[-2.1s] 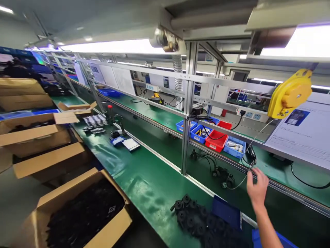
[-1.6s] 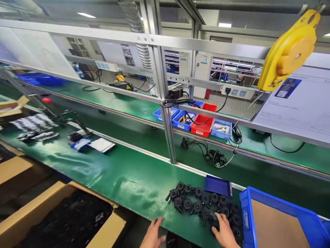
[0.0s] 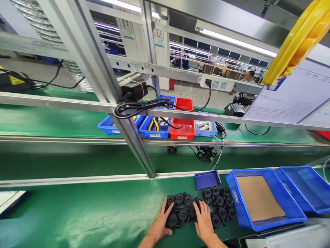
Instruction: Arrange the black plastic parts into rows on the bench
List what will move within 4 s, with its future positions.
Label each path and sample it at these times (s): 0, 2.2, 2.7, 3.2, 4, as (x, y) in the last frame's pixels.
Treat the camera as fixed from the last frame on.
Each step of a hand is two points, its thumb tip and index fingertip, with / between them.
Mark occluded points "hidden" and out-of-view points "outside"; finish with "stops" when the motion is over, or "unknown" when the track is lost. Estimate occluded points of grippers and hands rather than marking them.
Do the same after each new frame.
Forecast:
pile of black plastic parts: (199, 208) (213, 204) (208, 208) (210, 207) (226, 205)
large blue bin with cardboard liner: (262, 198) (291, 191) stops
large empty blue bin: (307, 188) outside outside stops
right hand: (198, 224)/(195, 202) (272, 196)/(275, 195) (229, 217)/(226, 201) (229, 213)/(225, 200) (235, 225)/(230, 210)

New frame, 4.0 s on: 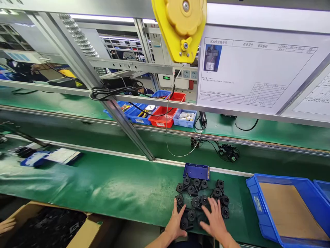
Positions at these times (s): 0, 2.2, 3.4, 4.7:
pile of black plastic parts: (201, 200) (207, 194) stops
shallow dark blue tray: (196, 172) (226, 168) (175, 174) (175, 174)
left hand: (186, 241)/(184, 205) (201, 175)/(200, 172) (204, 175)/(202, 167) (196, 196)/(188, 189)
right hand: (202, 221)/(202, 206) (231, 177)/(233, 181) (216, 180)/(217, 173) (214, 205)/(216, 193)

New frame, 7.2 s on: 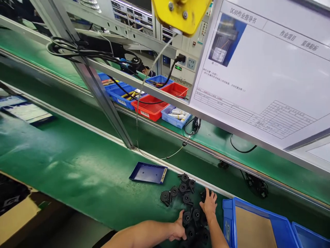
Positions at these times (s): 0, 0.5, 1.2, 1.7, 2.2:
pile of black plastic parts: (190, 210) (193, 202) (193, 209) (199, 214) (196, 230)
shallow dark blue tray: (148, 173) (148, 173) (148, 173) (148, 174) (146, 218)
left hand: (192, 239)/(190, 213) (171, 201)/(171, 189) (175, 235)/(177, 218) (148, 196)/(150, 185) (127, 231)/(136, 221)
right hand: (205, 204)/(207, 189) (183, 181)/(187, 173) (183, 189)/(187, 178) (174, 219)/(174, 212) outside/(152, 230)

